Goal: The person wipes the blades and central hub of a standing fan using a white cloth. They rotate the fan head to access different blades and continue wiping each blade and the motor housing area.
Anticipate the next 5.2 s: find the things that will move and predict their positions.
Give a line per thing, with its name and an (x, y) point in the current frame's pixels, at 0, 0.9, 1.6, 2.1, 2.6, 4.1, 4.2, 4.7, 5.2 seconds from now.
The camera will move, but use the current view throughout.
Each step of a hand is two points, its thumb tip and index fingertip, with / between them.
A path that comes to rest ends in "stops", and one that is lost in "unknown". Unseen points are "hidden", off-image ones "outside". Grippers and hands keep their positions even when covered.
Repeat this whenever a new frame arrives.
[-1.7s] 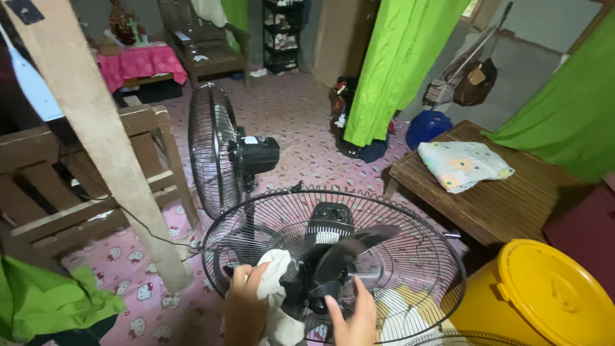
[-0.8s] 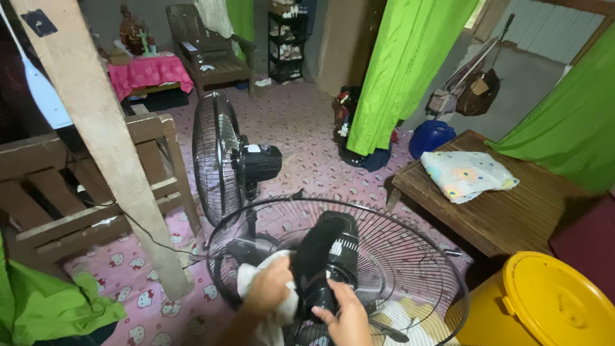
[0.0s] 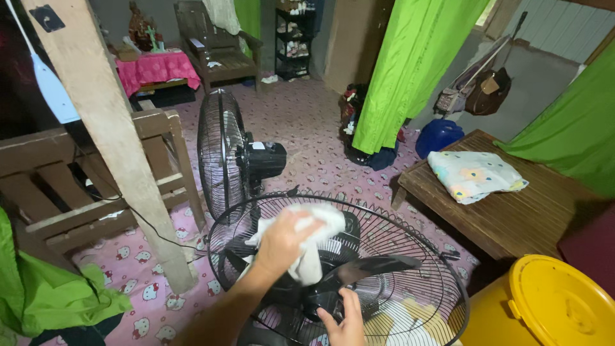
white cloth: (307, 240) (263, 240) (261, 251) (266, 245) (227, 239) (278, 265) (284, 268) (215, 286) (205, 280)
left hand: (303, 246)/(316, 234) (253, 244)/(261, 217) (254, 237)/(249, 223) (255, 234)/(249, 223) (216, 217)/(207, 200) (288, 265)/(290, 245) (286, 267)/(290, 249) (200, 287)/(210, 267) (181, 295)/(180, 273)

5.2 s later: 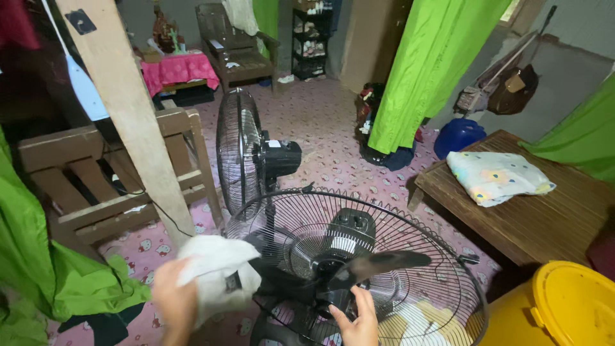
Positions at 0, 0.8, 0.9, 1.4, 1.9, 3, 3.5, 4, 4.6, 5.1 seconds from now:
white cloth: (219, 272) (286, 314) (286, 299) (286, 305) (305, 324) (314, 322) (314, 322) (309, 319) (296, 311) (298, 331)
black standing fan with exposed blades: (340, 271) (355, 267) (357, 268) (357, 272) (359, 269) (354, 269) (357, 272) (359, 267) (359, 269) (357, 272)
left hand: (196, 285)/(196, 264) (264, 290)/(256, 273) (271, 279)/(262, 263) (269, 277)/(262, 267) (299, 297)/(294, 289) (304, 288)/(301, 286) (313, 290)/(306, 282) (295, 269)/(288, 264) (294, 280)/(286, 278) (296, 311)/(296, 303)
right hand: (332, 309)/(349, 288) (362, 307)/(366, 289) (361, 309)/(365, 291) (362, 312)/(366, 290) (370, 309)/(369, 291) (365, 307)/(366, 291) (370, 311)/(370, 291) (371, 307)/(371, 293) (370, 307)/(368, 294) (364, 310)/(368, 297)

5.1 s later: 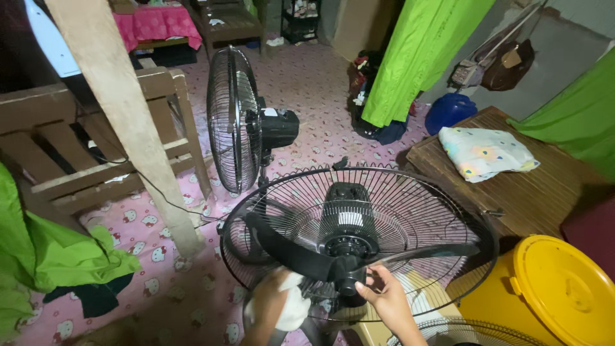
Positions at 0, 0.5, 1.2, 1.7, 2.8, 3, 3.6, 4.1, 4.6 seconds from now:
white cloth: (290, 304) (294, 307) outside (315, 341) (288, 340) (304, 330) outside (303, 337) (318, 333)
black standing fan with exposed blades: (350, 248) (348, 243) (345, 246) (338, 245) (342, 243) (341, 245) (341, 239) (344, 244) (346, 255)
left hand: (289, 285)/(289, 278) (290, 297)/(295, 286) (297, 341)/(306, 337) (297, 323)/(299, 313) (259, 292)/(261, 291) (262, 294)/(266, 297) (263, 294)/(266, 296) (263, 300)/(257, 295) (335, 297)/(317, 273)
right hand: (358, 285)/(362, 272) (356, 283)/(362, 270) (359, 282)/(366, 259) (310, 338)/(325, 318) (300, 324)/(307, 302) (312, 303)/(330, 288) (309, 319)/(318, 303) (319, 313)/(337, 297) (332, 305)/(344, 293)

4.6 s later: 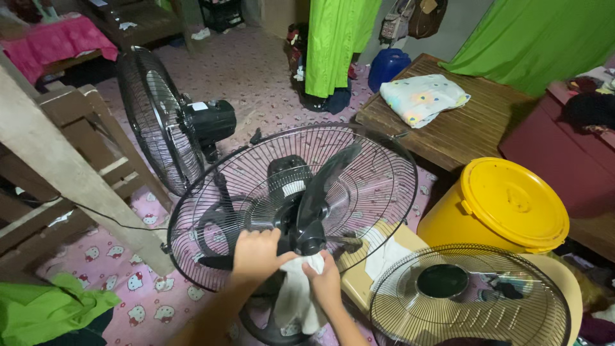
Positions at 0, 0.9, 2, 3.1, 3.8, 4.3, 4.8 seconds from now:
white cloth: (297, 293) (302, 289) (314, 267) (302, 271) (364, 248) (342, 260) (335, 245)
left hand: (297, 255)/(277, 238) (291, 244)/(274, 245) (289, 244)/(274, 243) (289, 243)/(273, 243) (291, 240)/(271, 231) (285, 238)/(266, 224) (274, 233)/(258, 218)
right hand: (304, 265)/(315, 252) (312, 264)/(321, 250) (325, 262)/(324, 251) (316, 256)/(313, 246) (358, 250)/(370, 240) (346, 245)/(344, 239) (341, 241)/(345, 234)

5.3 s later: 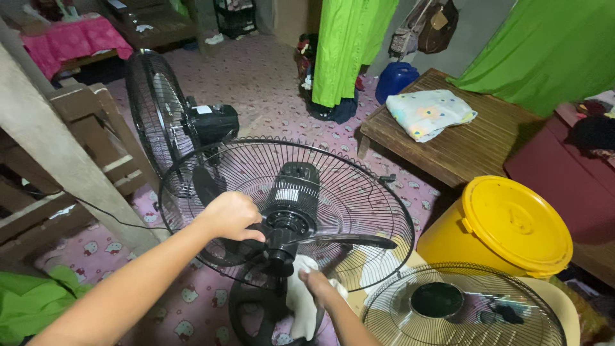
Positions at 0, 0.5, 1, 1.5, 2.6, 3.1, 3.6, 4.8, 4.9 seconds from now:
white cloth: (303, 293) (318, 263) (295, 284) (295, 286) (299, 275) (312, 269) (311, 260) (312, 259) (310, 250)
right hand: (300, 265)/(301, 265) (340, 250)/(345, 241) (305, 260)/(303, 251) (304, 262)/(310, 251) (312, 257)/(313, 249) (320, 256)/(320, 250) (316, 254)/(316, 243) (308, 251)/(322, 244) (306, 250)/(315, 242)

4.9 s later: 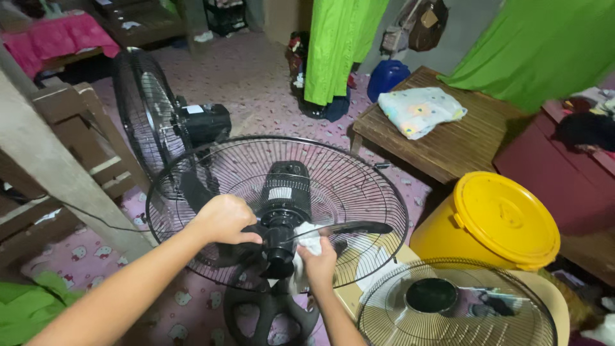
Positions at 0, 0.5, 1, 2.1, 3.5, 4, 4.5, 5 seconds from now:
white cloth: (306, 250) (306, 250) (302, 270) (345, 262) (350, 242) (323, 251) (316, 261) (351, 265)
right hand: (302, 251)/(310, 243) (314, 247)/(320, 241) (318, 259)/(326, 250) (344, 261)/(366, 254) (354, 236)/(363, 234) (327, 251)/(327, 233) (325, 268)/(318, 240) (368, 273)/(364, 240)

